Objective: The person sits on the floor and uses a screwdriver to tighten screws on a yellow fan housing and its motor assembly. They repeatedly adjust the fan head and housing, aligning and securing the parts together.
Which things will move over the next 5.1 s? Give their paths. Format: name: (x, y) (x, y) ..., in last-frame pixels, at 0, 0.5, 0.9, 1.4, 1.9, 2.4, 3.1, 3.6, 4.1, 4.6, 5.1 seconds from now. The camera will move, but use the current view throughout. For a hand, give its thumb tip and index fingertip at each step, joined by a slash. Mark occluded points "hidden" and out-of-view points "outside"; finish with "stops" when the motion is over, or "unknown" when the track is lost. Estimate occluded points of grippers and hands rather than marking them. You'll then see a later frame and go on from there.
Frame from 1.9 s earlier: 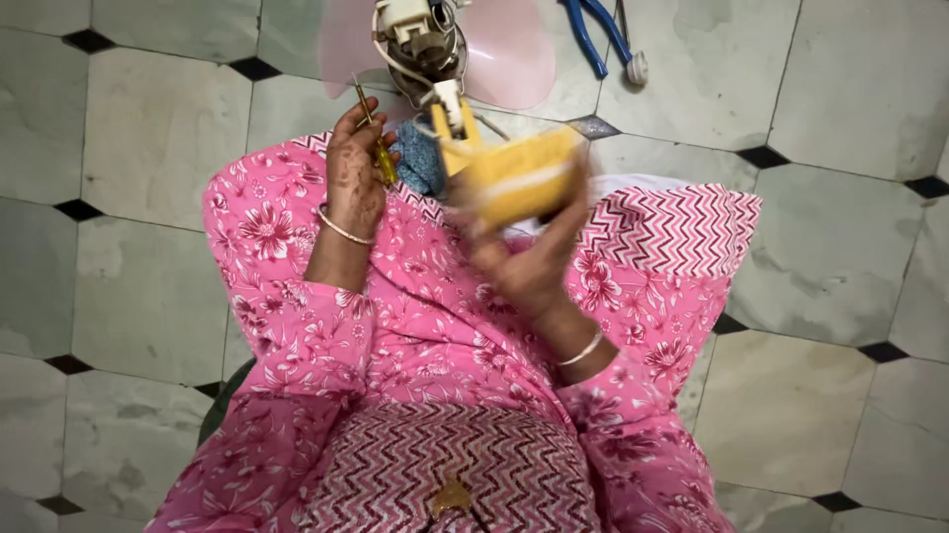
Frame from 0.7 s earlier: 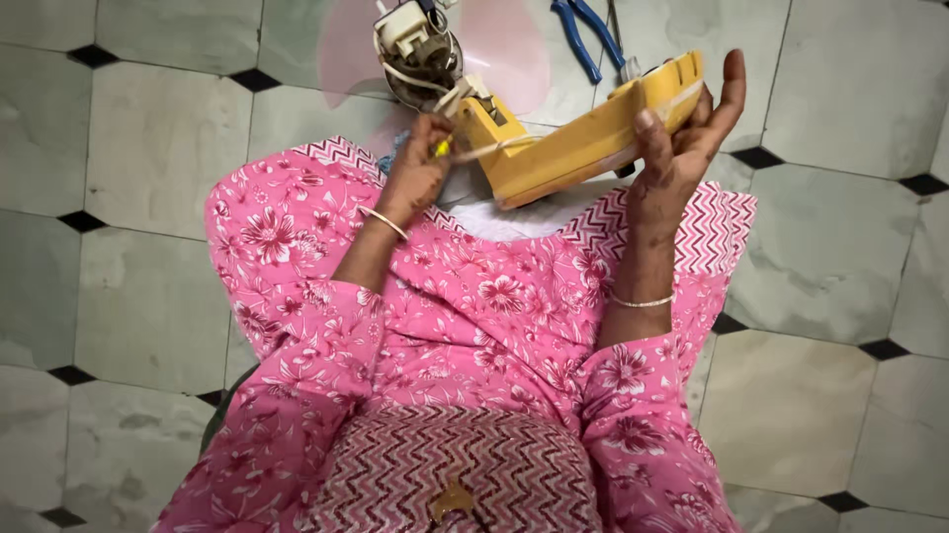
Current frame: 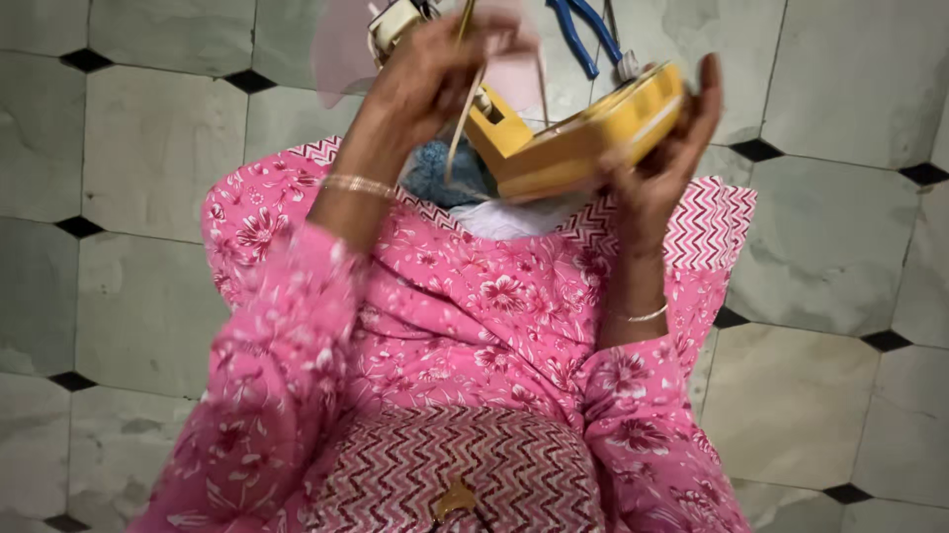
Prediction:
yellow fan with exposed motor and pink blades: (546, 155) (482, 193) (512, 161) (534, 164) (552, 151) (553, 141) (557, 137) (560, 140) (563, 143) (496, 198) (494, 201)
yellow-handled screwdriver: (466, 21) (472, 129) (478, 229) (486, 372) (425, 113) (434, 113) (448, 107) (442, 118) (436, 109) (403, 140) (398, 141)
white power cord: (467, 107) (561, 53) (582, 178) (648, 355) (671, 75) stops
left hand: (488, 45)/(498, 33) outside/(616, 21) (701, 320)/(721, 309) (509, 412)/(538, 390) (427, 130)/(421, 106) (445, 105)/(436, 99) (427, 115)/(446, 102) (433, 107)/(436, 126) (413, 119)/(426, 107) (391, 130)/(393, 149) (395, 145)/(384, 135)
right hand: (601, 157)/(709, 77) (444, 252)/(520, 157) (486, 208)/(573, 127) (647, 104)/(690, 60) (685, 70)/(690, 35) (692, 66)/(704, 17) (680, 96)/(723, 20) (681, 97)/(720, 26) (690, 137)/(668, 60) (480, 103)/(473, 118) (481, 108)/(483, 120)

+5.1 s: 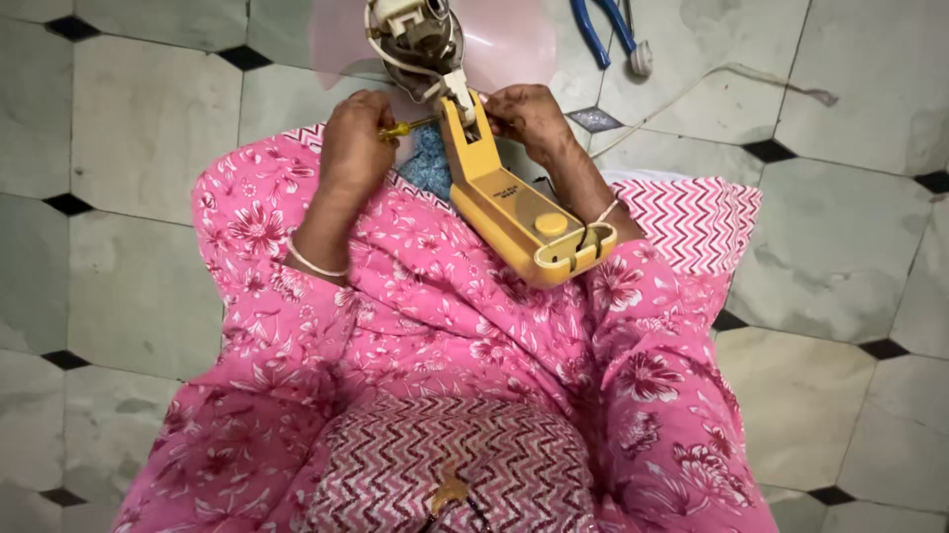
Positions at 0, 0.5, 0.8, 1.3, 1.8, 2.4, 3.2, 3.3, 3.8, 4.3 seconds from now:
left hand: (394, 134)/(384, 123) (393, 119)/(390, 132) (399, 126)/(391, 121) (396, 113)/(394, 131) (395, 117)/(394, 136) (394, 115)/(393, 132) (394, 116)/(395, 133) (394, 117)/(394, 134) (401, 118)/(393, 122) (400, 126)/(394, 140)

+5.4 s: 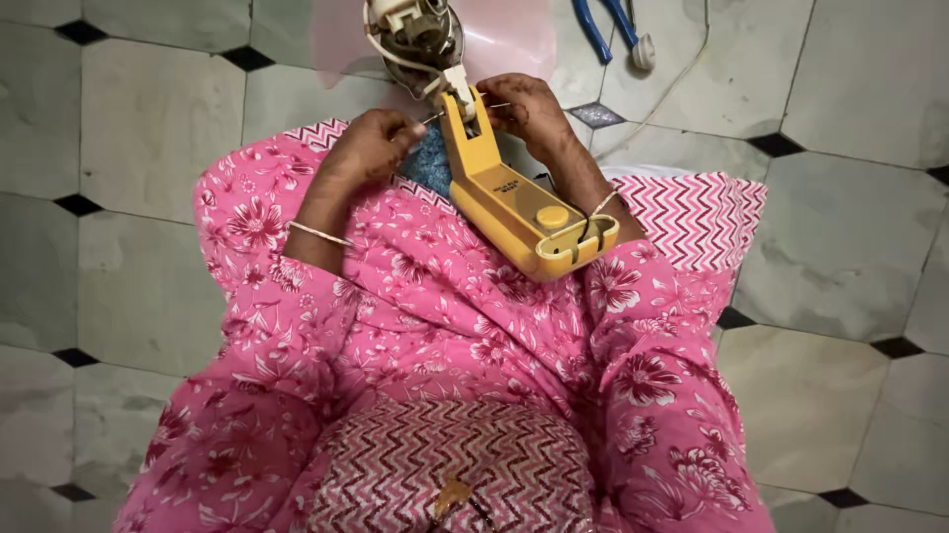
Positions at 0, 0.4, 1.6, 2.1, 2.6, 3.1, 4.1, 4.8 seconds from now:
yellow fan with exposed motor and pink blades: (495, 190) (494, 192) (511, 181) (500, 177) (542, 186) (496, 178) (543, 185) (550, 186)
yellow-handled screwdriver: (423, 124) (411, 114) (439, 110) (439, 101) (401, 96) (421, 99) stops
left hand: (417, 133)/(411, 139) (404, 120)/(415, 111) (441, 120)/(439, 107) (437, 115)/(450, 65) (424, 99)/(402, 77) (407, 101)/(407, 89) (415, 94)/(400, 94) (419, 115)/(419, 67)
right hand: (495, 84)/(483, 89) (489, 87)/(479, 90) (582, 192)/(600, 153) (527, 152)/(531, 120) (470, 112)/(450, 59) (503, 92)/(487, 56) (435, 106)/(425, 82) (446, 109)/(443, 26)

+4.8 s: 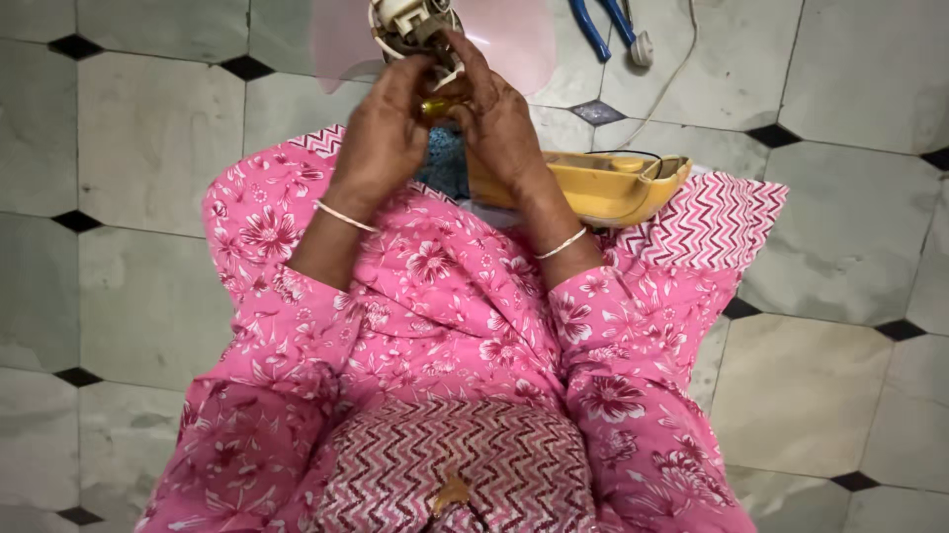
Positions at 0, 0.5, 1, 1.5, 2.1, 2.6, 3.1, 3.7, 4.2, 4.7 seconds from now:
yellow fan with exposed motor and pink blades: (564, 184) (568, 183) (561, 183) (563, 183) (501, 182) (501, 186) (503, 177) (519, 180) (471, 198) (437, 213)
yellow-handled screwdriver: (434, 107) (436, 100) (443, 104) (445, 100) (459, 96) (433, 86) (410, 76) (446, 97) (411, 89) (391, 100)
left hand: (432, 118)/(431, 69) (414, 117)/(437, 90) (442, 104)/(428, 93) (419, 117)/(439, 59) (439, 109)/(455, 80) (433, 93)/(424, 32) (440, 91)/(432, 44) (460, 106)/(449, 84) (439, 102)/(420, 104) (407, 96)/(418, 105)
right hand: (456, 111)/(455, 28) (465, 119)/(444, 28) (455, 111)/(452, 26) (459, 106)/(464, 22) (474, 106)/(449, 37) (446, 110)/(435, 102) (428, 96)/(450, 72) (507, 85)/(494, 82) (480, 122)/(468, 113) (445, 132)/(455, 113)

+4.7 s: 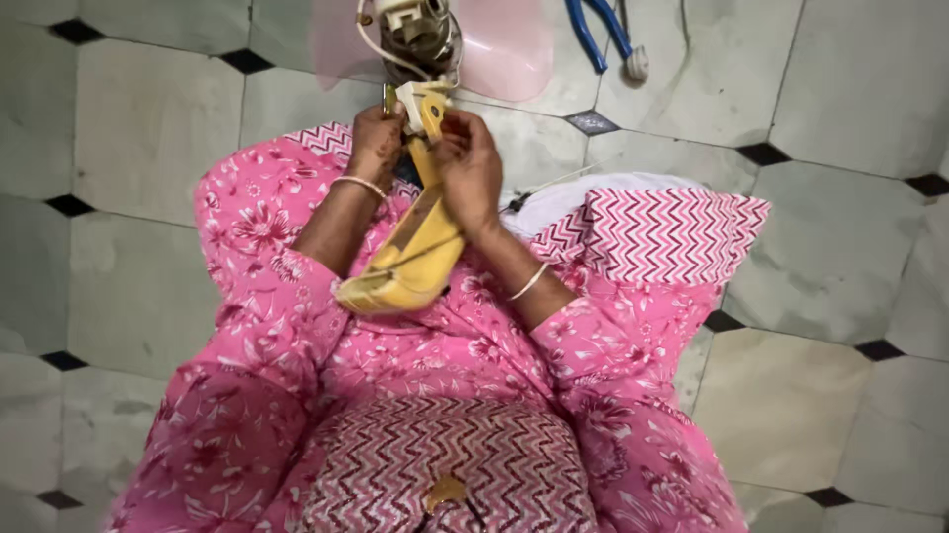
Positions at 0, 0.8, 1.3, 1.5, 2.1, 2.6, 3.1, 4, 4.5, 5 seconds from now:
yellow fan with exposed motor and pink blades: (430, 215) (455, 204) (458, 202) (461, 202) (459, 202) (454, 219) (486, 195) (481, 198) stops
yellow-handled screwdriver: (390, 101) (391, 116) (394, 114) (394, 112) (393, 115) (348, 98) (371, 82) (387, 95) (391, 107) (396, 116)
left hand: (406, 97)/(416, 107) (409, 111)/(409, 116) (412, 110)/(410, 117) (410, 115)/(411, 128) (411, 114)/(409, 131) (337, 70)/(340, 71) (353, 73)/(349, 75) (380, 79)/(361, 84) (360, 70)/(359, 116) (378, 110)/(374, 114)
right hand: (440, 135)/(451, 117) (444, 108)/(453, 117) (453, 109)/(456, 116) (450, 106)/(456, 115) (451, 107)/(446, 77) (424, 186)/(448, 75) (445, 151)/(450, 97) (451, 145)/(454, 100) (478, 130)/(480, 110) (447, 153)/(469, 113)

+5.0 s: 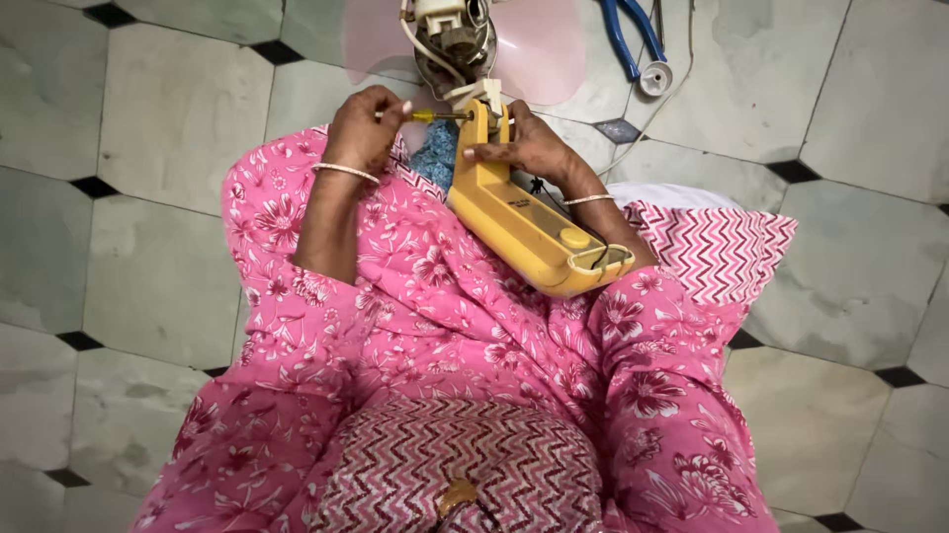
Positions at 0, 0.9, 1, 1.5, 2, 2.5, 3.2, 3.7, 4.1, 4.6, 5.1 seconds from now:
yellow fan with exposed motor and pink blades: (504, 207) (502, 210) (503, 210) (509, 209) (496, 221) (502, 211) (494, 223) (502, 214) (495, 222) stops
yellow-handled screwdriver: (423, 116) (422, 128) (426, 125) (426, 111) (409, 128) (416, 119) (396, 144) (421, 117) (412, 115) (402, 124) (406, 116)
left hand: (406, 108)/(401, 112) (411, 113)/(409, 134) (415, 121)/(412, 132) (411, 114)/(420, 92) (397, 111)/(395, 140) (399, 124)/(390, 121) (400, 118)/(397, 152) (410, 120)/(400, 120) (403, 126)/(406, 113) (397, 115)/(400, 138) (387, 124)/(404, 105)
right hand: (472, 155)/(495, 115) (477, 136)/(484, 126) (477, 136)/(484, 126) (482, 104)/(472, 78) (448, 133)/(434, 131) (454, 121)/(439, 93) (432, 140)/(415, 133) (477, 78)/(472, 63) (452, 134)/(413, 96) (426, 128)/(414, 120) (441, 136)/(419, 114)

